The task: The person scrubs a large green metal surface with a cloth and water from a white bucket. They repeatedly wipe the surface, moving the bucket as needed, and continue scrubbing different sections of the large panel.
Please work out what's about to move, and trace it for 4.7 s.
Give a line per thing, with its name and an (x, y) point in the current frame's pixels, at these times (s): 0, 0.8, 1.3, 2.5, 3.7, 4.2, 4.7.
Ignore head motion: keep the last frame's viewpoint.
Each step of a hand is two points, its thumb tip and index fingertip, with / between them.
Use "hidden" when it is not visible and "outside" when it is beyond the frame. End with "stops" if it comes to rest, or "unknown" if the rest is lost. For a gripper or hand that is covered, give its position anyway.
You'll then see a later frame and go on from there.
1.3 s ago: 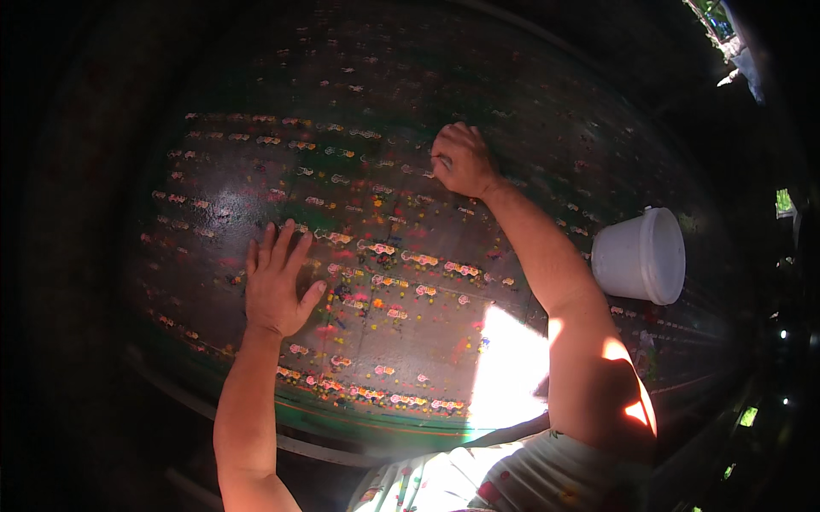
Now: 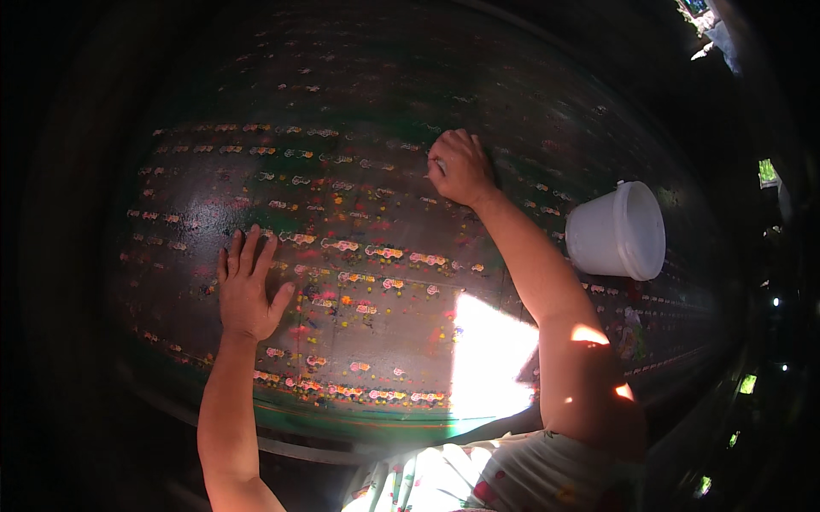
small grey scrubbing cloth: (441, 166) (491, 131) (436, 185) (434, 238) (349, 180) (346, 182) (382, 112)
right hand: (446, 153)/(448, 148) (489, 131)/(494, 130) (438, 183)/(443, 179) (426, 228)/(429, 227) (345, 180)/(349, 178) (350, 183)/(353, 179) (375, 116)/(378, 112)

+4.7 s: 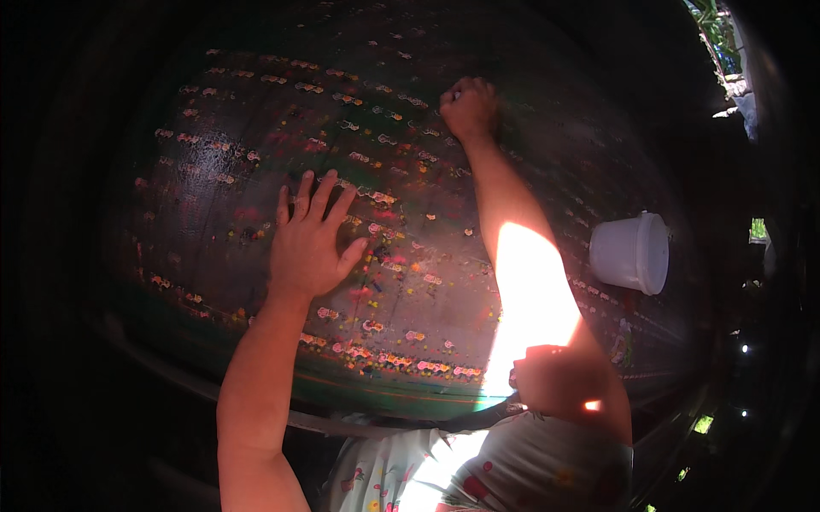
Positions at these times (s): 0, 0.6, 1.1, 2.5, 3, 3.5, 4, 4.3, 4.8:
small grey scrubbing cloth: (457, 97) (399, 136) (456, 134) (467, 168) (427, 158) (427, 217) (478, 236) (453, 191) (457, 225)
right hand: (450, 99)/(453, 96) (404, 136)/(406, 133) (458, 135)/(462, 131) (460, 164)/(466, 162) (422, 159)/(426, 157) (425, 199)/(429, 195) (475, 221)/(479, 217) (461, 190)/(465, 188) (462, 209)/(465, 208)

